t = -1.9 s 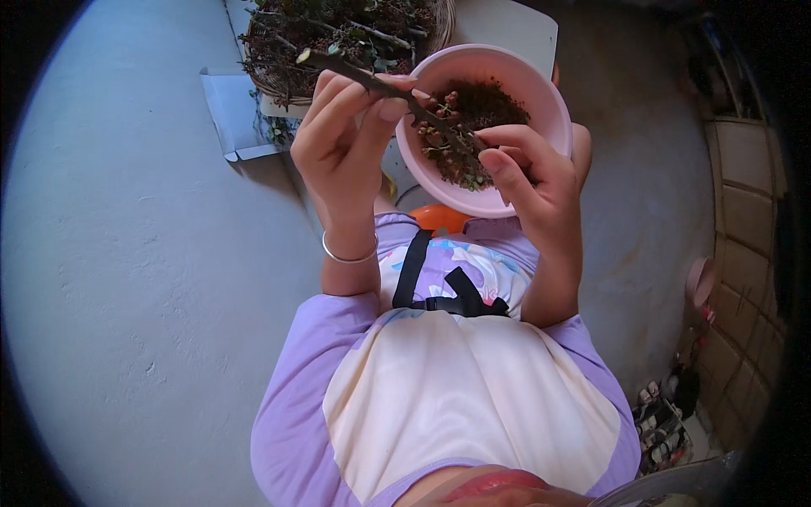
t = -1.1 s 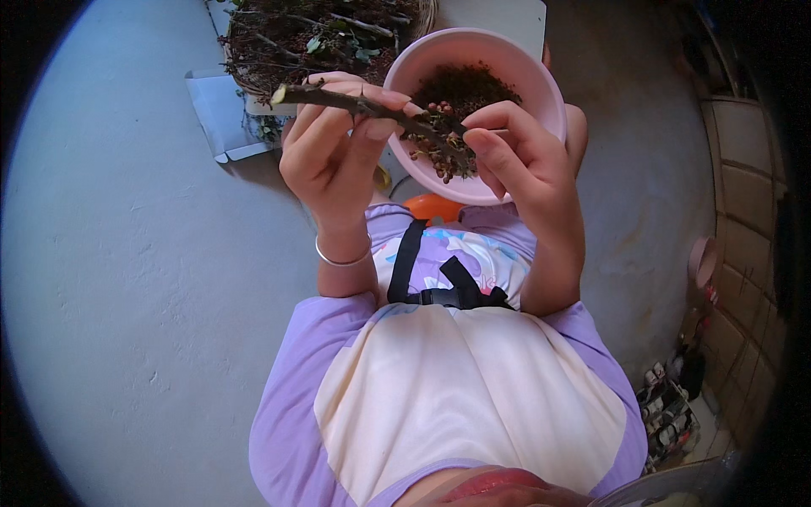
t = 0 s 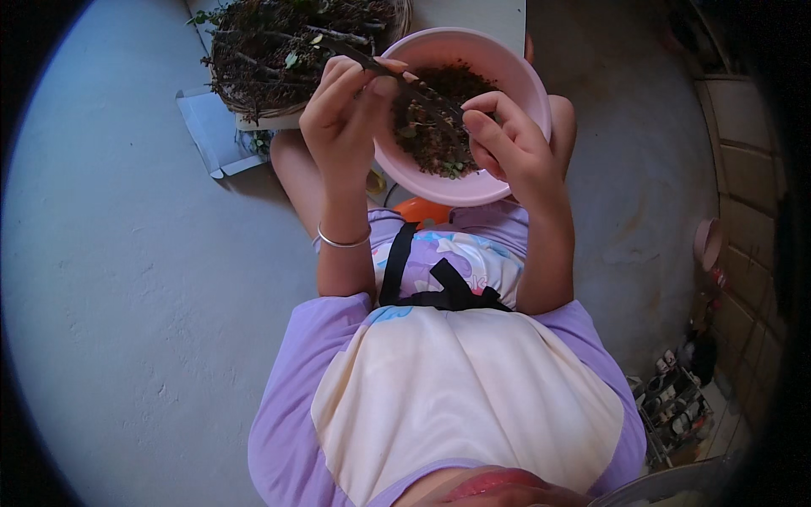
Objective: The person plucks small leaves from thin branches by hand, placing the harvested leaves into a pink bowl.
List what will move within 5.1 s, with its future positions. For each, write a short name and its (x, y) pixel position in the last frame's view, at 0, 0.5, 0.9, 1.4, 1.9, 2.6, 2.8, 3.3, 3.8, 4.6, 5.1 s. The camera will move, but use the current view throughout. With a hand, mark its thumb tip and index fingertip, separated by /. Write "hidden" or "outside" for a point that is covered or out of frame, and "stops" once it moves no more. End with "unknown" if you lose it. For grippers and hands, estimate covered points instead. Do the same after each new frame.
thick thorny branch: (402, 81) (399, 81) (398, 80) (398, 83) (416, 110) (406, 106) (400, 104) (400, 78) (415, 80) (410, 73) (368, 73)
left hand: (388, 85)/(384, 69) (393, 87)/(392, 70) (390, 85)/(391, 72) (388, 87)/(387, 71) (401, 94)/(404, 79) (400, 96)/(403, 79) (396, 94)/(392, 77) (401, 94)/(391, 75) (409, 93)/(400, 78) (391, 59)/(378, 50) (335, 74)/(333, 68)
right hand: (475, 120)/(460, 116) (465, 114)/(457, 110) (466, 115)/(456, 112) (472, 120)/(466, 113) (472, 131)/(467, 123) (472, 125)/(463, 114) (474, 122)/(463, 115) (444, 139)/(442, 138) (447, 131)/(448, 131) (450, 119)/(466, 108) (452, 116)/(462, 104)

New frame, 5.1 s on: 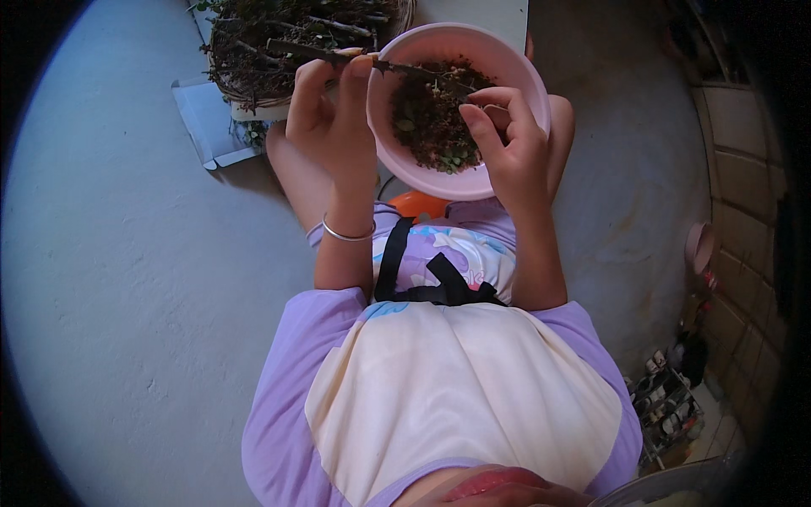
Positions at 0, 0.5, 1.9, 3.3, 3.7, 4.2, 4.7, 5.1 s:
thick thorny branch: (383, 66) (374, 71) (373, 68) (436, 67) (391, 43) (370, 48) stops
small pink-handled snips: (495, 127) (494, 128) (474, 113) hidden (487, 106) (472, 107) (469, 105) (475, 108)
left hand: (348, 65)/(346, 58) (344, 70)/(336, 64) (346, 72)/(338, 58) (414, 64)/(409, 54) (342, 37)/(340, 32) (328, 44)/(319, 41) stops
right hand: (464, 114)/(474, 101) (465, 115)/(472, 108) (474, 112)/(464, 112) (468, 103)/(467, 104) (478, 102)/(474, 101) (454, 105)/(472, 94) (451, 104)/(468, 90) (459, 110)/(475, 94)

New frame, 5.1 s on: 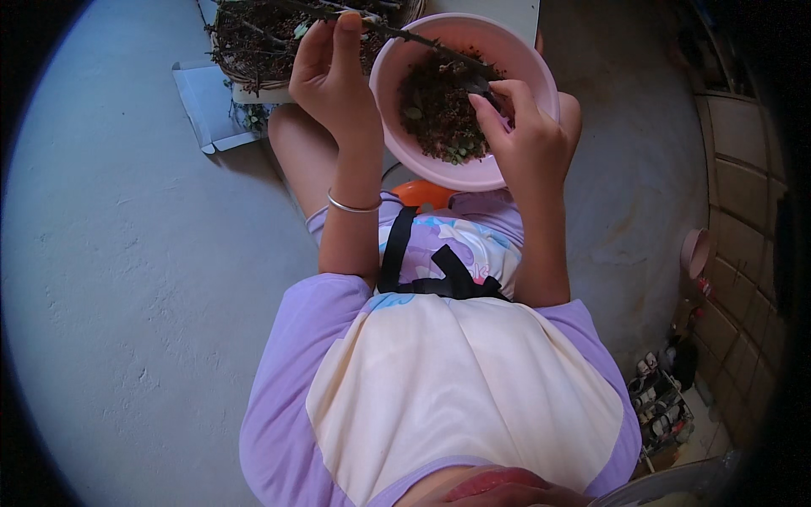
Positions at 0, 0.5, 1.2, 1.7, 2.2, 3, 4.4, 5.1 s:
thick thorny branch: (393, 32) (394, 32) (401, 35) (400, 35) (410, 32) (430, 28) (372, 73) (361, 64)
small pink-handled snips: (495, 103) (499, 103) (502, 104) (498, 101) (492, 94) (488, 87) (539, 144) (544, 135)
left hand: (347, 23)/(347, 19) (346, 25)/(340, 19) (361, 27)/(352, 15) (360, 27)/(354, 19) (359, 17)/(357, 11) (410, 15)/(393, 7) (233, 62)/(243, 44) (220, 75)/(230, 54)
right hand: (479, 103)/(496, 88) (484, 105)/(499, 93) (490, 108)/(504, 94) (487, 102)/(502, 93) (480, 96)/(500, 88) (478, 88)/(498, 79) (529, 148)/(529, 136) (537, 138)/(535, 134)

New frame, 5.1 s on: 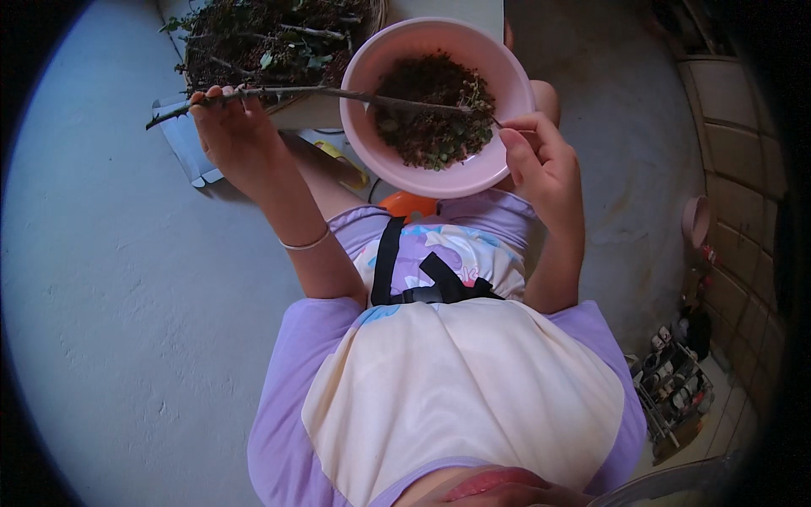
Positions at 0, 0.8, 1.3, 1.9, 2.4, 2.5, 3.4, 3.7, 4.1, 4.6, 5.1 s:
thick thorny branch: (323, 90) (318, 80) (322, 74) (325, 87) (333, 90) (332, 91) (333, 104) (337, 105) (336, 106) (268, 125) (164, 144)
small pink-handled snips: (512, 133) (509, 120) (510, 126) (498, 125) (499, 129) (499, 129) (505, 135) (503, 145) (503, 143) (507, 122) (480, 111)
left hand: (192, 121)/(198, 100) (197, 121)/(202, 97) (202, 109)/(208, 90) (204, 113)/(208, 92) (208, 108)/(213, 89) (207, 109)/(211, 87) (214, 101)/(222, 79) (220, 96)/(230, 76) (225, 94)/(233, 74) (172, 135)/(177, 117) (107, 140)/(110, 141)
right hand: (505, 137)/(504, 133) (502, 115)/(496, 111) (518, 110)/(502, 117) (510, 104)/(498, 118) (507, 114)/(499, 123) (505, 115)/(498, 123) (504, 137)/(497, 130) (501, 147)/(496, 143) (500, 146)/(494, 137) (513, 108)/(495, 109) (485, 95)/(467, 101)

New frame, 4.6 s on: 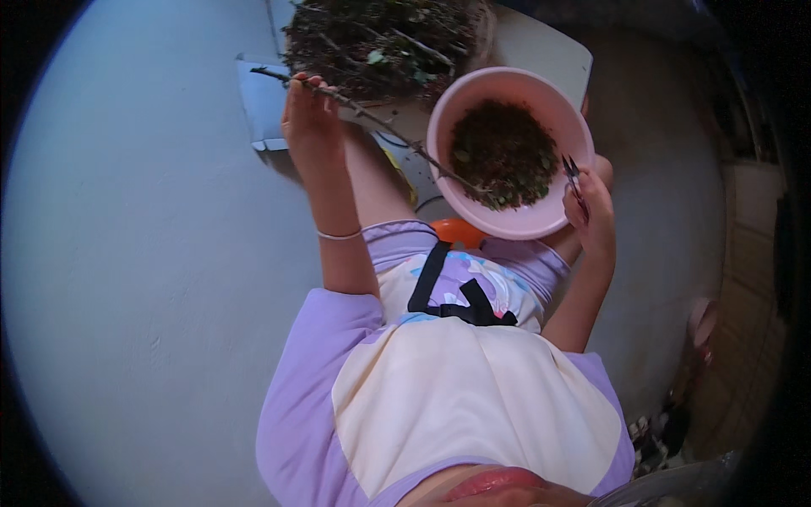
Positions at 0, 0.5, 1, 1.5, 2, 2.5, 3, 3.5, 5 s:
thick thorny branch: (370, 117) (252, 97) hidden hidden hidden hidden hidden hidden hidden
small pink-handled snips: (575, 184) (556, 168) (548, 178) (553, 185) (549, 186) (567, 187) (565, 186) (569, 188) (554, 187)
leafy branch with berry clusters: hidden hidden hidden hidden outside outside outside outside (374, 64)
left hand: (286, 89)/(295, 76) (198, 70)/(200, 72) (318, 12)/(320, 18) (346, 9)/(343, 6) outside outside outside outside (372, 56)/(384, 54)
right hand: (583, 174)/(568, 170) (564, 156)/(547, 156) (534, 169)/(540, 186) (543, 169)/(547, 194) (538, 173)/(540, 190) (559, 171)/(560, 189) (555, 173)/(556, 192) (558, 179)/(559, 196) (546, 177)/(547, 195)

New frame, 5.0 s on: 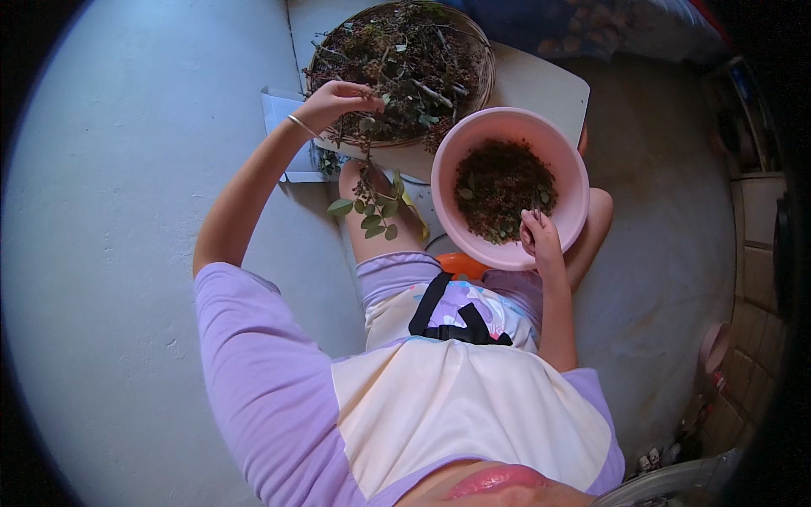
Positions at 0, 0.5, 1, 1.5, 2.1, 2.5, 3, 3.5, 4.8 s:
small pink-handled snips: (533, 219) (532, 220) (527, 216) (544, 188) (567, 191) (602, 201) (522, 193) (506, 175) (510, 174)
leafy branch with berry clusters: (371, 108) (354, 106) (379, 131) (443, 145) (438, 141) (438, 137) (448, 128) (425, 127) (491, 133)
left hand: (370, 100)/(380, 100) (350, 98)/(361, 99) (371, 124)/(383, 121) (440, 148)/(446, 141) (428, 143)/(434, 133) (433, 142)/(437, 132) (464, 153)/(461, 142) (460, 167)/(463, 156) (485, 170)/(483, 165)
right hand: (526, 210)/(527, 227) (523, 211)/(525, 227) (518, 210)/(520, 226) (530, 191)/(526, 199) (569, 189)/(549, 192) (610, 195)/(593, 186) (512, 212)/(518, 180) (502, 184)/(509, 160) (525, 184)/(524, 166)

